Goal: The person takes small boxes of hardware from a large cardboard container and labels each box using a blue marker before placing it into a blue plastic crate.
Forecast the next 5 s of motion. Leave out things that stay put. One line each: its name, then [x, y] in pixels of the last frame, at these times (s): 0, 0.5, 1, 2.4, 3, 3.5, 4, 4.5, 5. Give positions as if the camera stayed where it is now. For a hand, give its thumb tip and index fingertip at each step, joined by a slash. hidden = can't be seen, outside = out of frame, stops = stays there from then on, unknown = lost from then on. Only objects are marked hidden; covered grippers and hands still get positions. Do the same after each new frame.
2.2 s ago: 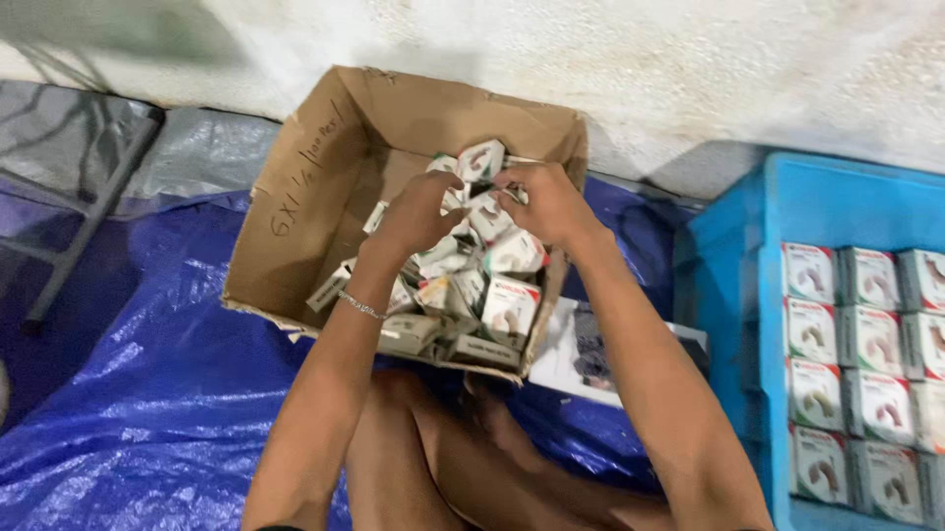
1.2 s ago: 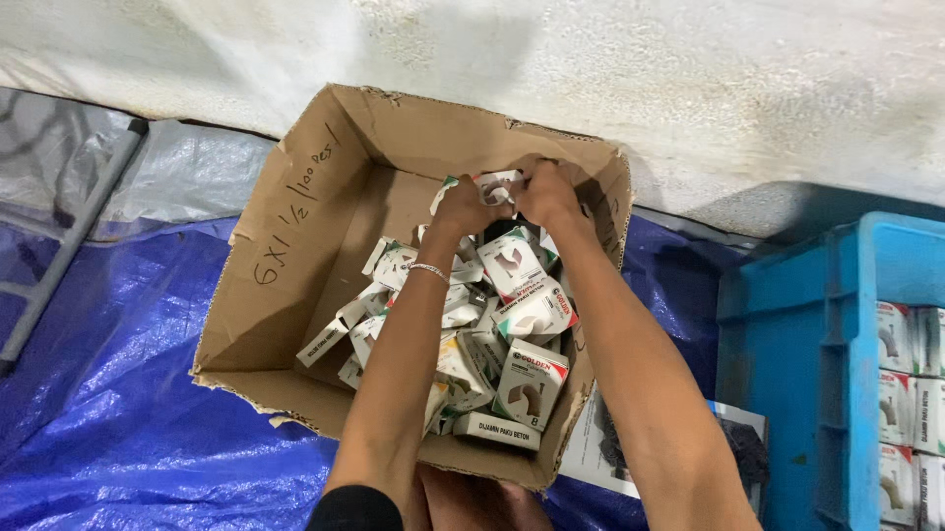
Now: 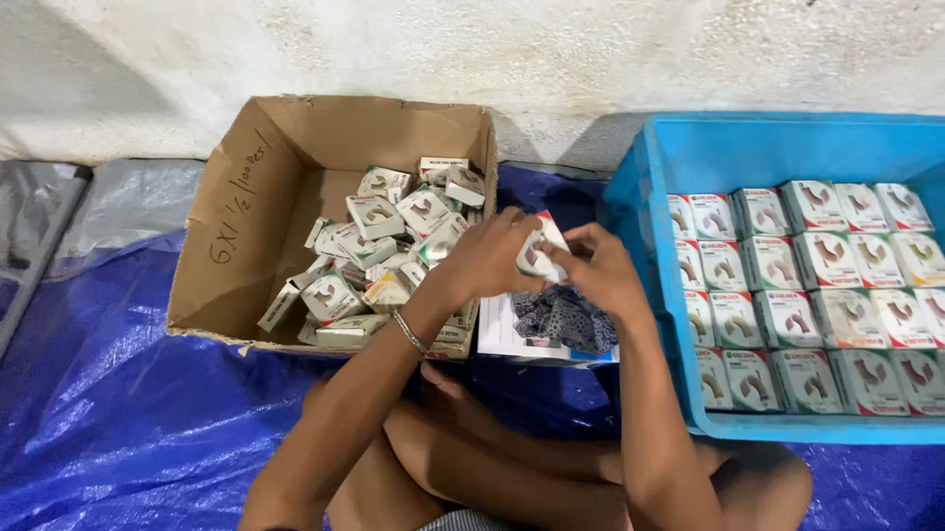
small white, red and green hardware box: [542, 251] [530, 286] [532, 294] stops
dark blue-grey patterned cloth: [565, 320] [565, 320] [589, 285] [552, 261] [562, 273] [566, 275] [571, 252] [575, 260] [566, 268]
left hand: [543, 289]/[539, 230] [513, 324]/[532, 266] [516, 328]/[540, 268] [518, 327]/[514, 262] [538, 323]/[522, 269] [538, 322]/[519, 265] [546, 322]/[524, 265] [545, 327]/[520, 260] [536, 334]/[518, 267]
right hand: [541, 248]/[562, 243] [552, 325]/[548, 268] [573, 304]/[571, 280] [560, 287]/[560, 269] [557, 311]/[555, 297] [546, 314]/[548, 305] [552, 284]/[552, 273] [556, 279]/[556, 268] [542, 294]/[545, 284]

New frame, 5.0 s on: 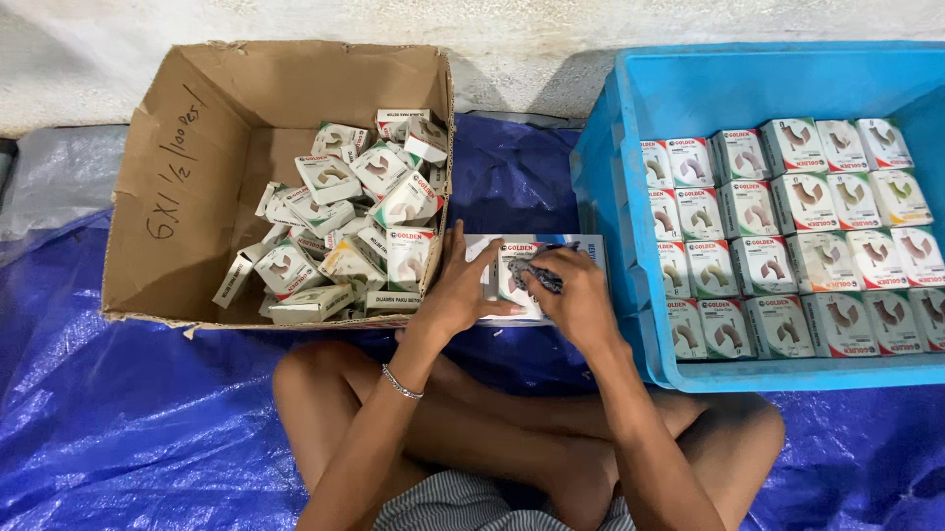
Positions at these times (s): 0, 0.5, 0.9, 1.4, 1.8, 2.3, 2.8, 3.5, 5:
dark blue-grey patterned cloth: [539, 274] [516, 271] [535, 260] [528, 278] [524, 274] [540, 274] [558, 275] [536, 291] [549, 288]
right hand: [524, 275]/[526, 264] [500, 287]/[499, 269] [520, 262]/[523, 250] [513, 284]/[514, 277] [504, 287]/[504, 275] [520, 281]/[525, 264] [546, 271]/[551, 266] [524, 313]/[521, 281] [528, 308]/[543, 282]

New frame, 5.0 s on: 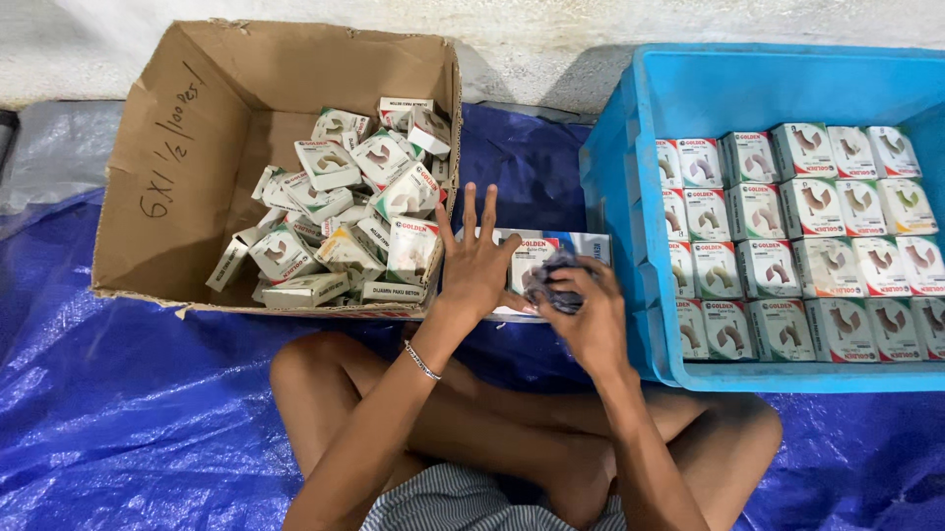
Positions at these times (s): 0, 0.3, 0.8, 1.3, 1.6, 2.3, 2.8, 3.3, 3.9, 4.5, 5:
dark blue-grey patterned cloth: [558, 282] [550, 247] [561, 252] [546, 252] [555, 278] [572, 273] [551, 281] [537, 279] [536, 277] [537, 277] [542, 243]
right hand: [536, 301]/[553, 275] [529, 260]/[545, 241] [544, 259]/[561, 241] [531, 266]/[546, 250] [538, 292]/[552, 268] [551, 288]/[565, 266] [537, 299]/[552, 278] [520, 298]/[536, 281] [521, 295]/[537, 280] [518, 297]/[536, 279] [521, 258]/[540, 242]

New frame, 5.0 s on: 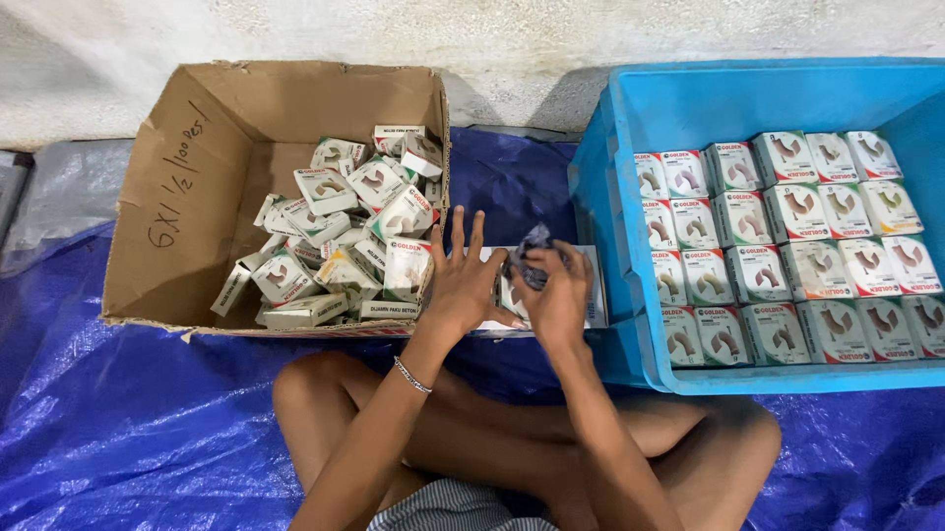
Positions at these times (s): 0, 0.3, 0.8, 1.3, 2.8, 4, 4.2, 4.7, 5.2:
dark blue-grey patterned cloth: [532, 258] [550, 268] [528, 291] [529, 262] [551, 270] [555, 288] [545, 259] [540, 291] [536, 293]
right hand: [512, 274]/[529, 257] [531, 278]/[554, 257] [514, 300]/[528, 281] [510, 279]/[524, 264] [531, 281]/[552, 269] [536, 296]/[553, 292] [535, 258]/[549, 252] [529, 305]/[535, 294] [519, 305]/[529, 297]

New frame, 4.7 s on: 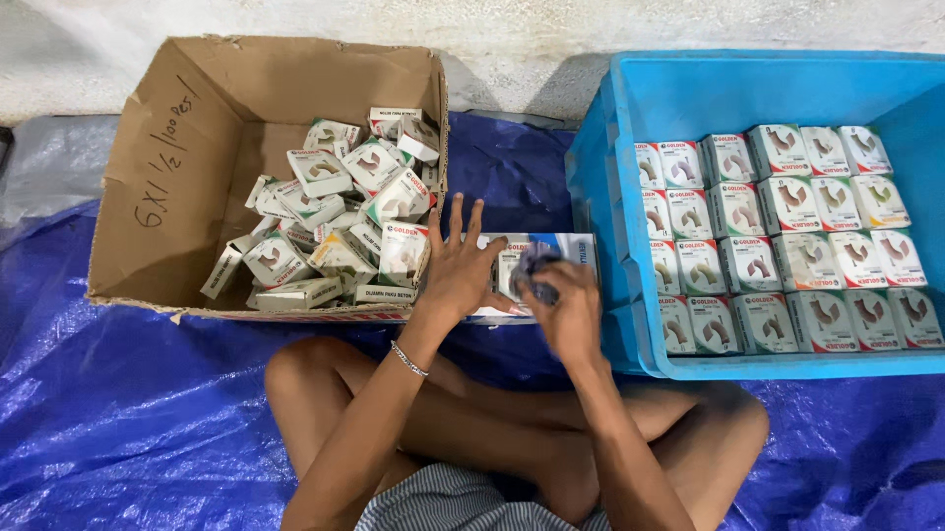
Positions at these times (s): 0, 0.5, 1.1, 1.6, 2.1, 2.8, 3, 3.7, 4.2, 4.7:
dark blue-grey patterned cloth: [536, 276] [532, 277] [539, 271] [528, 272] [528, 268] [531, 272] [544, 265] [551, 243] [536, 272] [542, 248]
right hand: [524, 289]/[531, 278] [515, 289]/[525, 281] [522, 293]/[539, 283] [518, 296]/[521, 283] [503, 288]/[504, 277] [514, 298]/[514, 300] [526, 283]/[524, 274] [515, 270]/[525, 253] [518, 292]/[522, 281] [525, 261]/[528, 249]

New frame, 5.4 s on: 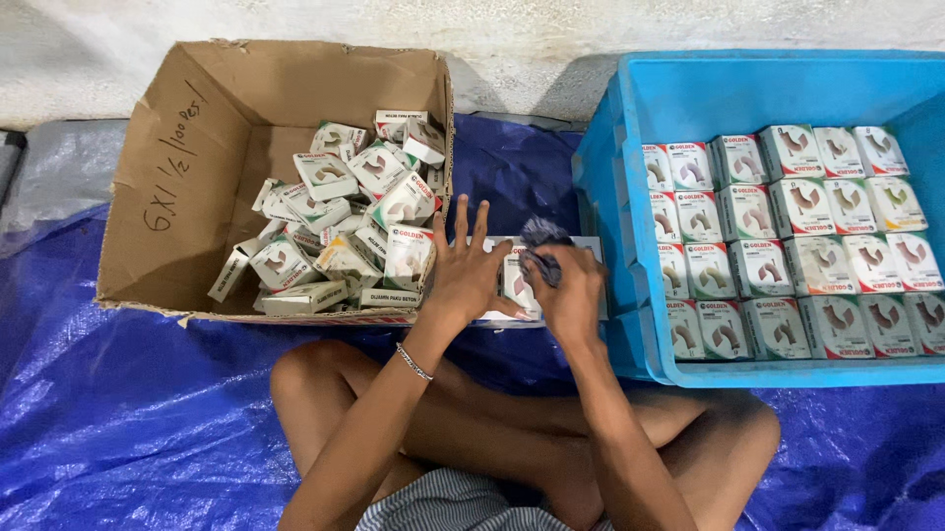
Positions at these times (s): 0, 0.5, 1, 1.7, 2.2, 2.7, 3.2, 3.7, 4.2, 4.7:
dark blue-grey patterned cloth: [543, 251] [544, 270] [540, 280] [550, 279] [531, 280] [531, 244] [559, 269] [563, 267] [564, 256] [551, 251]
left hand: [521, 319]/[508, 247] [522, 316]/[508, 247] [522, 316]/[508, 247] [521, 316]/[506, 246] [521, 314]/[507, 246] [529, 316]/[505, 249] [538, 320]/[485, 262] [513, 309]/[501, 268] [509, 308]/[507, 258] [527, 301]/[499, 249]
right hand: [527, 264]/[535, 248] [533, 286]/[551, 259] [525, 306]/[542, 280] [534, 297]/[551, 277] [524, 292]/[537, 273] [519, 261]/[533, 247] [547, 281]/[559, 268] [563, 267]/[570, 258] [565, 261]/[573, 255] [544, 254]/[551, 254]

